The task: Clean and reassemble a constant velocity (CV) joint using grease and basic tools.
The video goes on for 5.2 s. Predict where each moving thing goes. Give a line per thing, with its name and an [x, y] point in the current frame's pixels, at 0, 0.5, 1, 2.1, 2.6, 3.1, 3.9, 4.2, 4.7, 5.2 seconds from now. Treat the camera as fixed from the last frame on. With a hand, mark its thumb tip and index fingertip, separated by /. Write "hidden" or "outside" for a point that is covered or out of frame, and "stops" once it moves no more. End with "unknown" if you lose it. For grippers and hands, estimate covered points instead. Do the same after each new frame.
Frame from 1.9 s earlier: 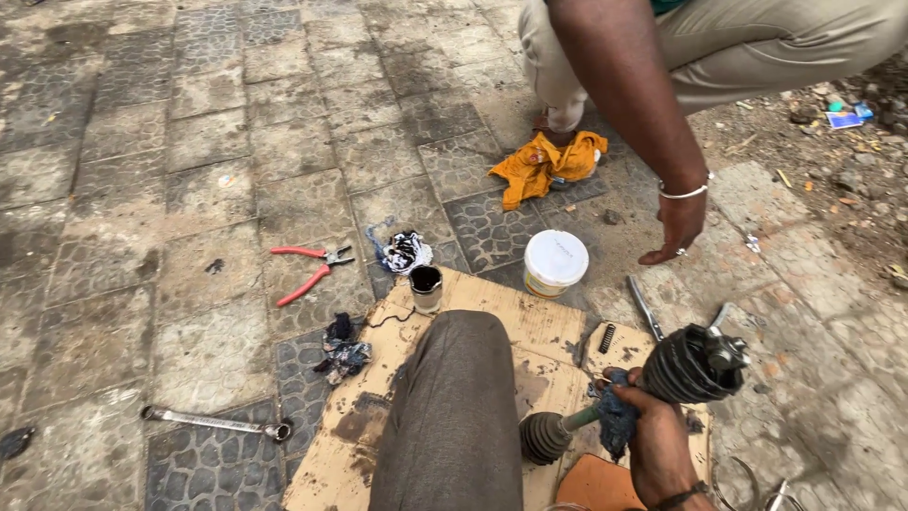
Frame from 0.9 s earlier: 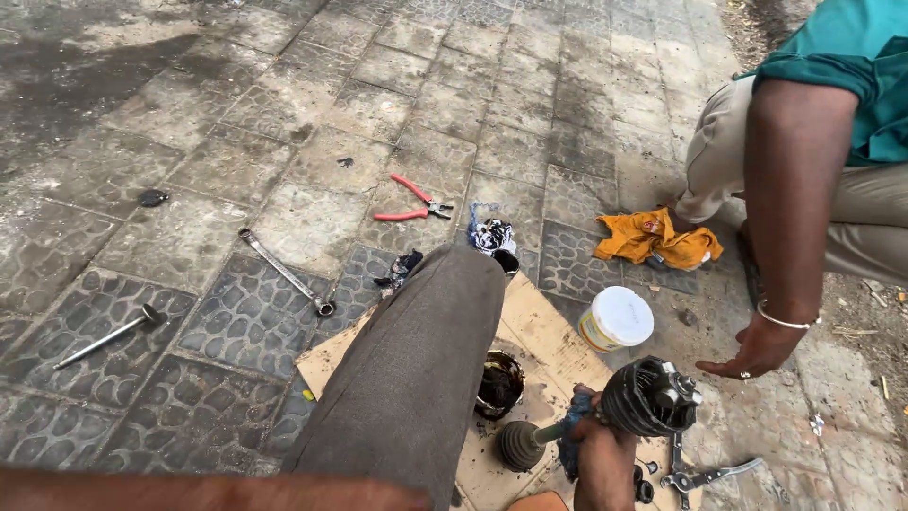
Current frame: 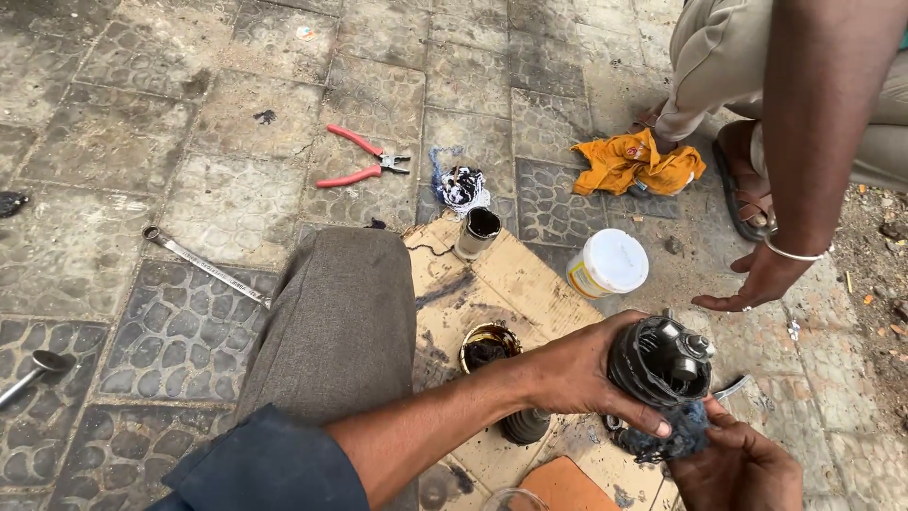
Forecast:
CV axle with black rubber boots: [641, 369] [646, 443] [650, 431] [653, 348] [653, 358] [668, 350] [661, 370] [660, 372] [648, 364] [653, 376]
blue cotton waste rag: [670, 430] [697, 372] [724, 401] [761, 410] [697, 409] [731, 393] [733, 378] [727, 381] [761, 470] [708, 397]
left hand: [659, 440]/[664, 343] [612, 490]/[668, 443] [622, 485]/[682, 438] [673, 393]/[667, 309] [665, 419]/[657, 333] [661, 394]/[663, 307] [681, 429]/[686, 341] [671, 430]/[678, 341] [671, 428]/[678, 330] [662, 437]/[675, 338]
right hand: [708, 422]/[682, 384] [721, 387]/[717, 368] [728, 405]/[721, 391] [825, 415]/[796, 393] [718, 394]/[714, 373] [777, 367]/[757, 357] [746, 381]/[751, 358] [698, 380]/[717, 387] [786, 457]/[773, 465] [716, 428]/[717, 414]

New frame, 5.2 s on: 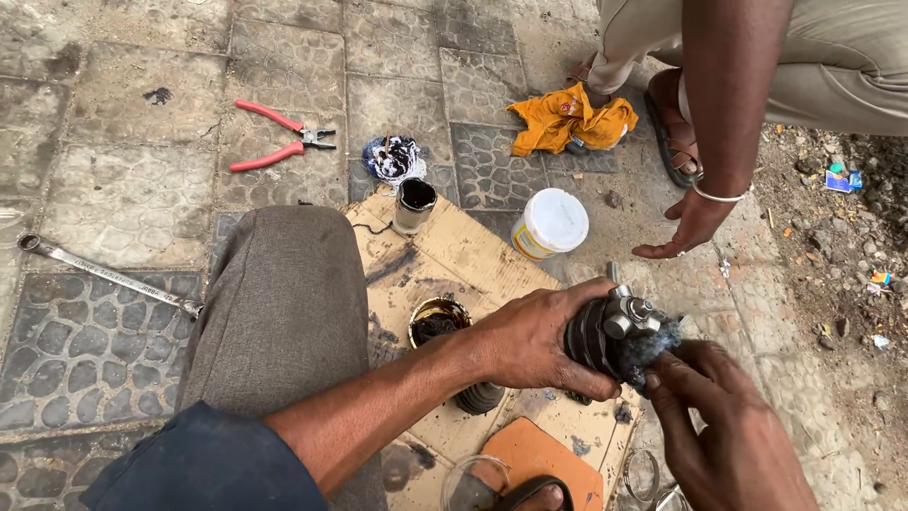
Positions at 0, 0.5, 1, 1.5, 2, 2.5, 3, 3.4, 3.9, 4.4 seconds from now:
CV axle with black rubber boots: [593, 336] [610, 329] [598, 333] [611, 355] [600, 353] [597, 352] [596, 375] [600, 376] [612, 372] [616, 413]
blue cotton waste rag: [648, 349] [635, 370] [758, 364] [713, 343] [642, 375] [638, 381] [617, 407] [616, 397] [651, 386] [645, 426]
left hand: [604, 400]/[613, 293] [625, 400]/[624, 281] [627, 386]/[625, 289] [627, 424]/[633, 324] [600, 418]/[619, 333] [599, 417]/[626, 333] [591, 435]/[629, 352] [610, 450]/[638, 350] [628, 434]/[615, 308] [648, 465]/[644, 356]
right hand: [657, 380]/[658, 365] [644, 368]/[632, 374] [789, 374]/[780, 357] [758, 386]/[746, 351] [657, 442]/[640, 396] [679, 482]/[659, 393] [679, 471]/[666, 433] [633, 408]/[623, 447] [655, 409]/[658, 444] [639, 423]/[632, 470]

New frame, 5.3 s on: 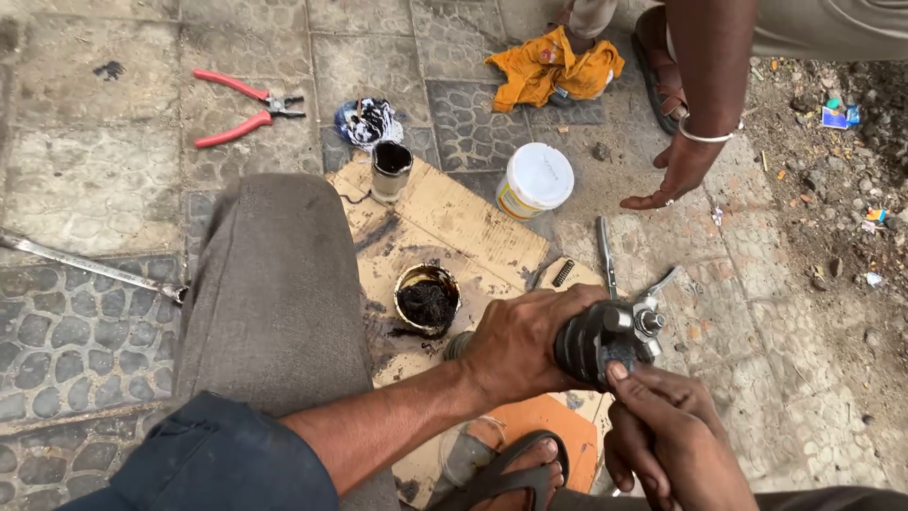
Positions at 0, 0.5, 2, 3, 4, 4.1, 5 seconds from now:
CV axle with black rubber boots: [585, 346] [593, 333] [575, 355] [585, 301] [597, 329] [600, 325] [616, 316]
blue cotton waste rag: [616, 359] [755, 384] [612, 379] [624, 320] [651, 347] [650, 343] [654, 327]
left hand: [611, 385]/[605, 296] [616, 380]/[614, 296] [584, 406]/[619, 322] [581, 415]/[579, 248] [778, 215]/[729, 182] [875, 206]/[813, 180] outside/[907, 236]
right hand: [621, 376]/[603, 413] [720, 439]/[725, 443] [613, 445]/[625, 438] [536, 367]/[557, 314] [539, 337]/[559, 291] [543, 336]/[563, 292] [564, 323]/[575, 299]

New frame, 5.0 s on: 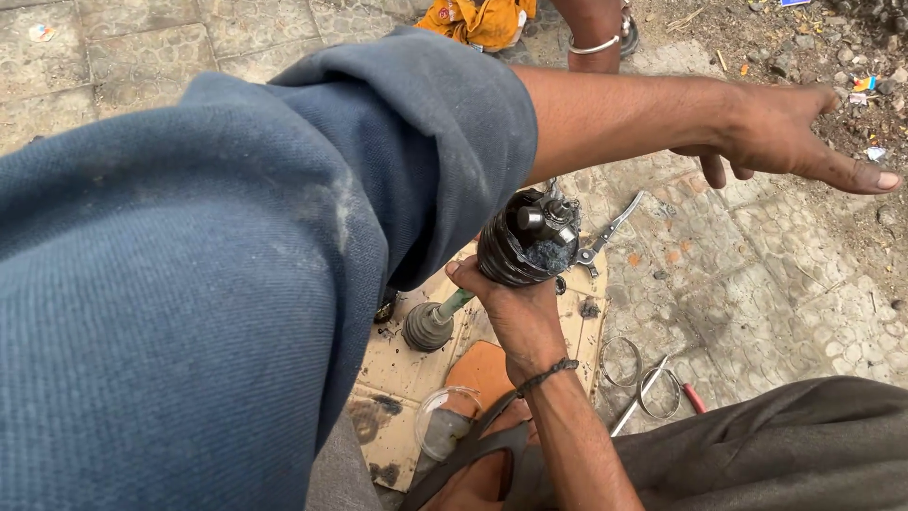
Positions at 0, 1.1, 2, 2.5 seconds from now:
CV axle with black rubber boots: [508, 253] [478, 284] [536, 265] [542, 273]
blue cotton waste rag: [548, 255] [511, 287] [587, 266] [598, 277]
dark greasy rag: hidden hidden [296, 45] [5, 200]
left hand: [878, 186]/[834, 95] outside [316, 69]/[331, 88] [56, 231]/[93, 218]
right hand: [452, 271]/[467, 246] [423, 308]/[441, 268] [483, 274]/[502, 251] [488, 286]/[504, 263]

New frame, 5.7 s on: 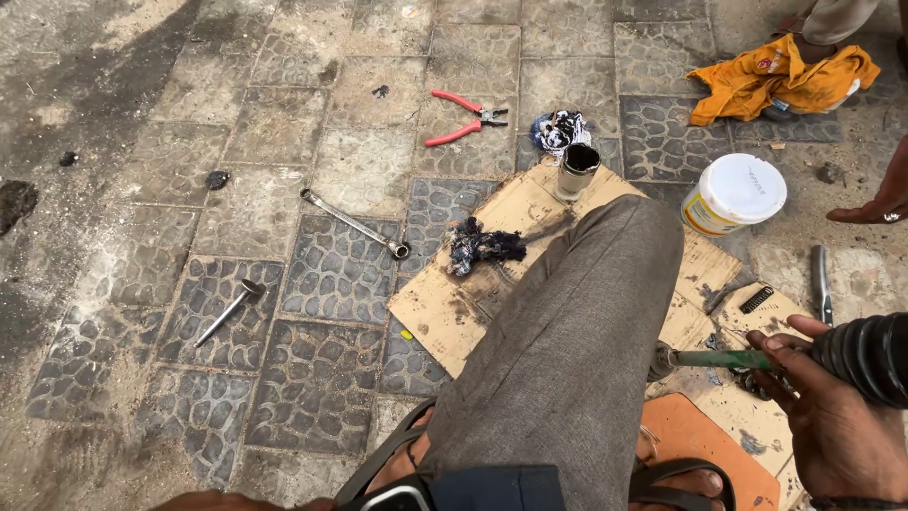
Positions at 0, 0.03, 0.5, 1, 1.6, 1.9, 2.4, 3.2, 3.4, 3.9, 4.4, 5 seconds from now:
CV axle with black rubber boots: [846, 358] [846, 361] [855, 359] [861, 367] [854, 380] [844, 380] [834, 377] [831, 394] [830, 390] [810, 384] [799, 382] [811, 390]
blue cotton waste rag: hidden hidden hidden hidden outside outside outside outside outside [890, 427] [877, 428] [892, 439]
black smartphone: [386, 497] [382, 494] [406, 454] outside outside outside outside outside outside outside outside outside
left hand: outside/[214, 470] outside/[214, 470] [360, 504]/[358, 438] outside/[295, 506] outside/[365, 501] outside outside [480, 492]/[482, 470] [454, 503]/[463, 487] outside/[468, 479] outside outside/[470, 468]
right hand: [776, 349]/[796, 323] [774, 351]/[795, 325] [777, 351]/[797, 328] [784, 353]/[806, 331] [768, 365]/[787, 339] [764, 370]/[783, 345] [757, 371]/[779, 348] [749, 378]/[774, 352] [756, 377]/[780, 350] [739, 379]/[765, 351] stops

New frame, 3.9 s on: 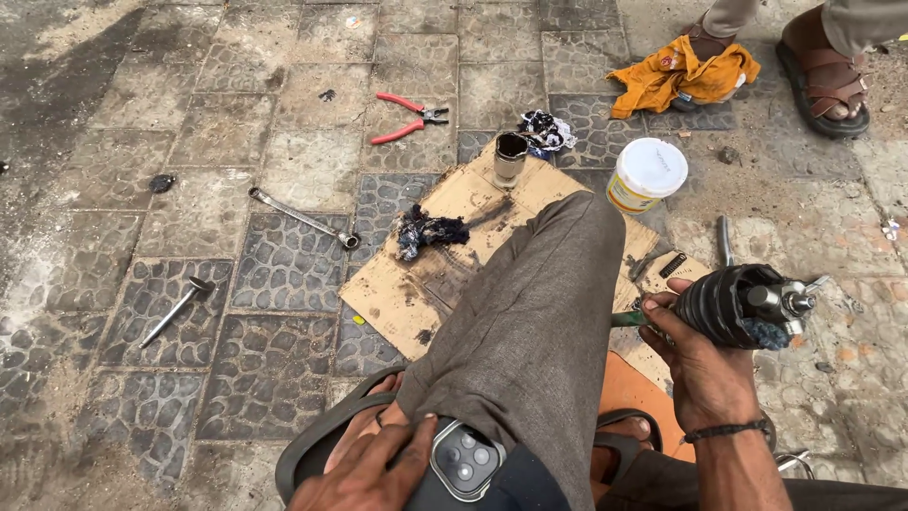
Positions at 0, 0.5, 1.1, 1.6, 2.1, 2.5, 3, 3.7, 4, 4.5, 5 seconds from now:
CV axle with black rubber boots: [707, 308] [698, 307] [706, 311] [710, 304] [716, 304] [722, 305] [700, 297] [700, 295] [706, 293] [698, 278] [691, 287]
blue cotton waste rag: [765, 334] [755, 336] [765, 341] [770, 333] [777, 337] [781, 338] [759, 324] [762, 317] [769, 317] [755, 297] [751, 309]
black smartphone: [454, 474] [434, 472] [405, 469] [450, 481] [448, 497] [432, 476] [446, 491] [444, 472] [425, 457] [366, 423] [356, 415]
left hand: [404, 467]/[427, 428] [471, 482]/[492, 463] [404, 503]/[425, 408] [454, 486]/[458, 417] [440, 452]/[456, 434] [440, 448]/[452, 412] outside/[468, 463] [355, 489]/[464, 444] [382, 499]/[433, 393] [383, 491]/[413, 394] [414, 467]/[414, 380]
right hand: [653, 311]/[673, 287] [646, 314]/[664, 287] [648, 313]/[666, 287] [649, 307]/[666, 282] [653, 304]/[676, 279] [658, 305]/[679, 280] [641, 300]/[662, 275] [646, 296]/[661, 272] [648, 295]/[667, 273] [637, 287]/[657, 265] [638, 293]/[656, 267]

